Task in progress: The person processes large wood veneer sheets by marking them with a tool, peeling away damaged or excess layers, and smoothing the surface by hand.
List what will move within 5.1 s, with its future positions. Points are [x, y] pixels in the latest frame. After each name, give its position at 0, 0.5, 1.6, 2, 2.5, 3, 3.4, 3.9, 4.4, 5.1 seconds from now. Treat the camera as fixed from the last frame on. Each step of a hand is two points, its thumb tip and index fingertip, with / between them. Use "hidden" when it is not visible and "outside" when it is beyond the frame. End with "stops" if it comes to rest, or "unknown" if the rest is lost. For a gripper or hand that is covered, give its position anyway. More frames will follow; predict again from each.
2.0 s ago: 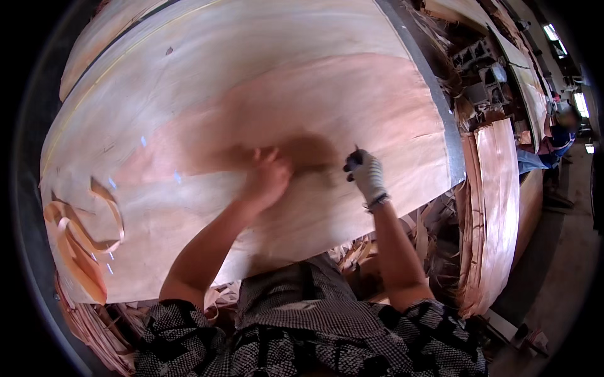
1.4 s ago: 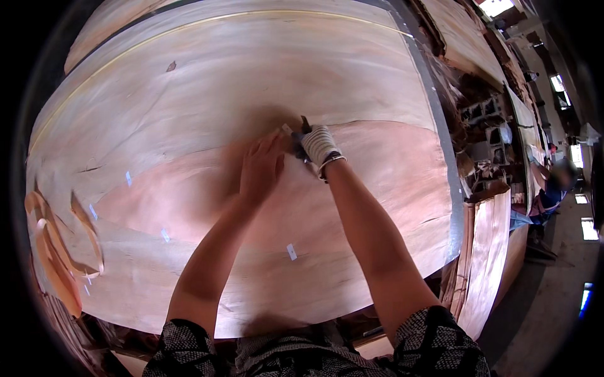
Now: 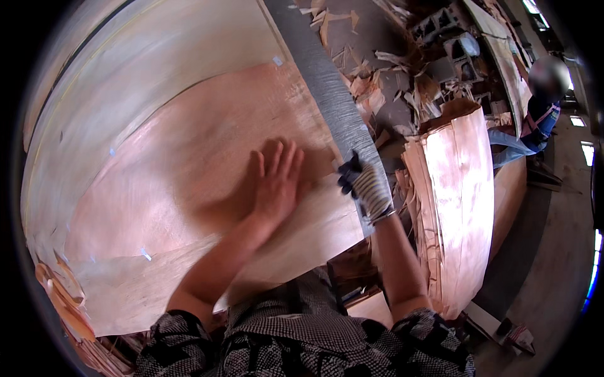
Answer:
long curled orange veneer strip: [61, 297] [61, 297] [61, 297] [61, 297] [61, 297] [63, 302] [62, 319] hidden [47, 292] [46, 290]
black utility knife: [356, 162] [370, 218] [236, 242] [135, 288] [78, 310] [85, 319] [64, 312] [45, 253] [41, 217] [36, 225]
left hand: [304, 183]/[299, 152] [215, 215]/[212, 195] [162, 345]/[154, 342] [125, 338]/[118, 336] [86, 323]/[83, 321] [73, 309]/[71, 307] [82, 322]/[80, 315] [45, 274]/[45, 269] [39, 236]/[34, 229] [36, 227]/[32, 223]
right hand: [342, 167]/[344, 174] [366, 226]/[370, 227] [235, 249]/[235, 236] [184, 237]/[186, 235] [84, 320]/[79, 307] [81, 317]/[82, 314] [49, 295]/[50, 293] [40, 268]/[36, 259] [41, 221]/[41, 215] [35, 225]/[36, 223]

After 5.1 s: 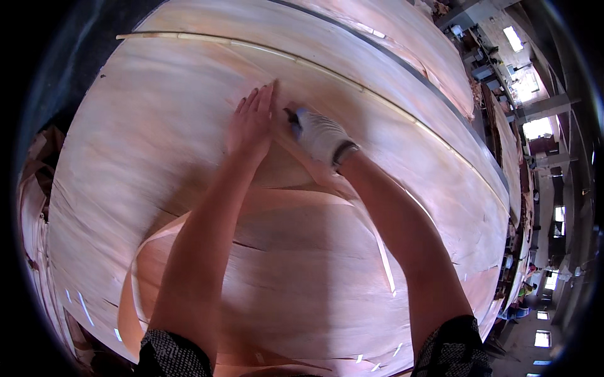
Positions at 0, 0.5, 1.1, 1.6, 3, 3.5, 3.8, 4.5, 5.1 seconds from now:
long curled orange veneer strip: [142, 273] [140, 253] [137, 261] [134, 249] [144, 257] stops
small tapered veneer patch: hidden hidden hidden [297, 135] hidden hidden hidden [285, 144] [312, 145]
black utility knife: [293, 118] [358, 182] [285, 119] [394, 215] hidden [553, 326] [528, 295] [306, 131] [355, 140]
white tape strip: hidden hidden hidden hidden hidden hidden [500, 326] [285, 111] [339, 138]
left hand: [268, 111]/[269, 89] [286, 128]/[278, 95] [290, 135]/[275, 90] [278, 128]/[275, 99] unknown
right hand: [300, 121]/[299, 118] [362, 188]/[366, 182] [294, 124]/[299, 121] [393, 218]/[398, 217] unknown

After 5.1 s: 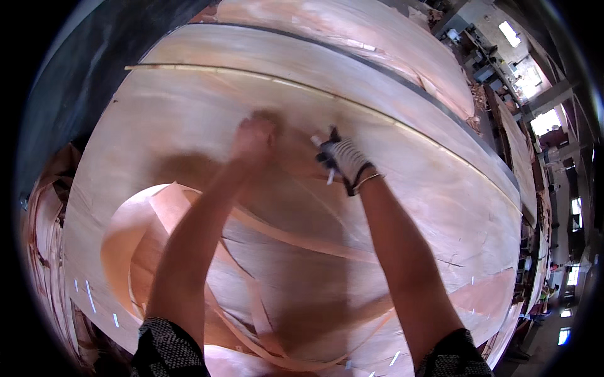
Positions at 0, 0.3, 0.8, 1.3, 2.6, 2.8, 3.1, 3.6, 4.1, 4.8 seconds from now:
long curled orange veneer strip: [146, 245] [146, 245] [146, 245] [146, 245] [178, 337] [172, 321] [138, 335] [96, 309] [35, 245] hidden
small tapered veneer patch: [288, 151] [313, 163] stops
black utility knife: [338, 146] [348, 147] [366, 188] [374, 220] [226, 351] [217, 330] [174, 332] [111, 325] [78, 253] [67, 161]
white tape strip: [319, 144] [340, 154] [356, 187] [343, 182] hidden hidden hidden hidden hidden hidden
left hand: [274, 141]/[280, 129] [310, 162]/[320, 150] [313, 189]/[318, 172] [326, 191]/[330, 172] [147, 351]/[135, 341] [143, 347]/[133, 335] [130, 342]/[120, 322] [65, 256]/[69, 244] unknown
right hand: [319, 137]/[319, 147] [340, 151]/[348, 154] [353, 188]/[356, 193] [370, 221]/[372, 224] [216, 352]/[226, 342] [206, 336]/[221, 329] [152, 332]/[155, 326] [108, 325]/[108, 318] unknown

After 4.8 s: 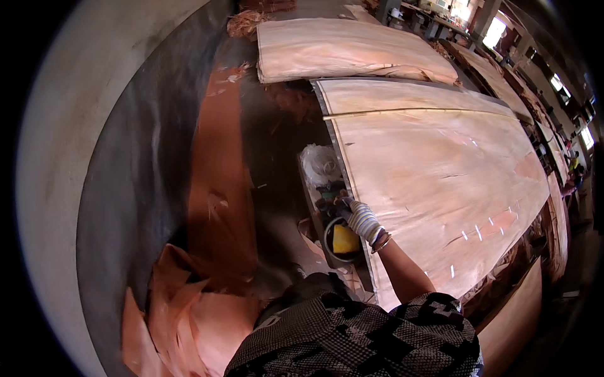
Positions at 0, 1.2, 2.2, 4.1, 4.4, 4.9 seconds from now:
large pale veneer sheet: [444, 170] [444, 170] [444, 170] [469, 244] [473, 296] [476, 336]
black utility knife: [343, 207] hidden hidden [362, 341] outside outside
long bamboo pole: [429, 108] [429, 123] [327, 96] hidden hidden hidden
left hand: [129, 296]/[123, 294] outside [340, 80]/[348, 75] [385, 221]/[387, 225] [392, 307]/[391, 310] [398, 374]/[396, 374]
right hand: [338, 209]/[338, 200] [333, 128]/[338, 125] [263, 172]/[267, 175] [390, 338]/[386, 337] outside outside

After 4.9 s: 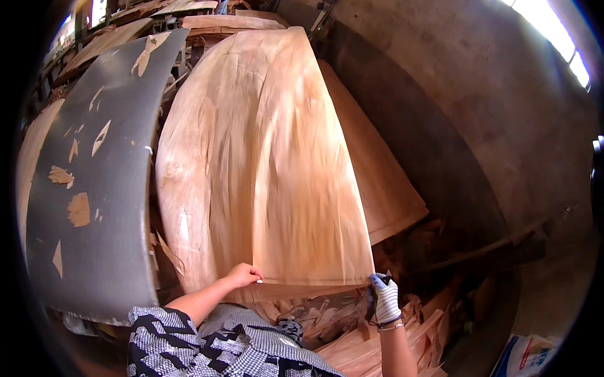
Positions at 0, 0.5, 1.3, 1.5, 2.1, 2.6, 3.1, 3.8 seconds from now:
large pale veneer sheet: [264, 156] [316, 157] [336, 155] [330, 170] [329, 173] [331, 174] [326, 180] [330, 209]
black utility knife: [375, 297] [419, 236] [418, 207] [413, 214] hidden hidden hidden hidden
left hand: [258, 280]/[260, 280] [281, 258]/[279, 265] [314, 238]/[311, 239] [319, 242]/[315, 244] [304, 260]/[301, 260] [292, 266]/[288, 268] [294, 271]/[289, 273] [298, 270]/[299, 272]
right hand: [372, 277]/[372, 278] [415, 227]/[414, 228] [416, 201]/[417, 203] [410, 206]/[412, 208] [403, 219]/[406, 220] [403, 220]/[405, 221] [404, 219]/[406, 221] [401, 231]/[401, 227]

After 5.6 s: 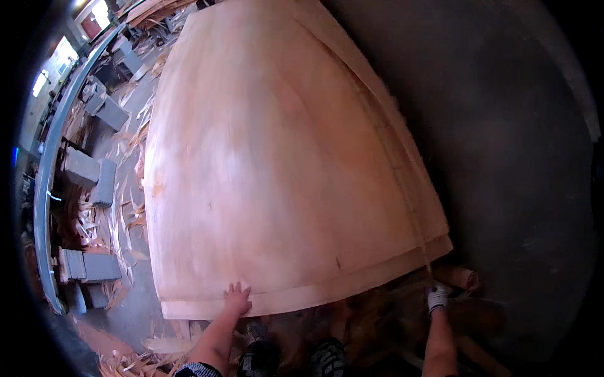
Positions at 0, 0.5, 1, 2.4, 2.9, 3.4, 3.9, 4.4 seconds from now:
large pale veneer sheet: [274, 151] [259, 117] stops
black utility knife: hidden hidden hidden [220, 336] [78, 311] [62, 313] hidden hidden
long bamboo pole: [387, 156] [387, 103] [382, 89] [65, 148] hidden [36, 253] [36, 219] [42, 173]
left hand: [250, 304]/[250, 287] [231, 343]/[229, 336] [205, 340]/[208, 338] outside [125, 358]/[127, 354] [66, 324]/[72, 324] [62, 289]/[65, 290] [64, 284]/[62, 282]
right hand: [431, 286]/[434, 289] [458, 308]/[465, 306] [448, 341]/[455, 340] [169, 282]/[178, 285] [61, 283]/[64, 286] [61, 317]/[66, 315] [97, 306]/[103, 305] [163, 208]/[176, 204]

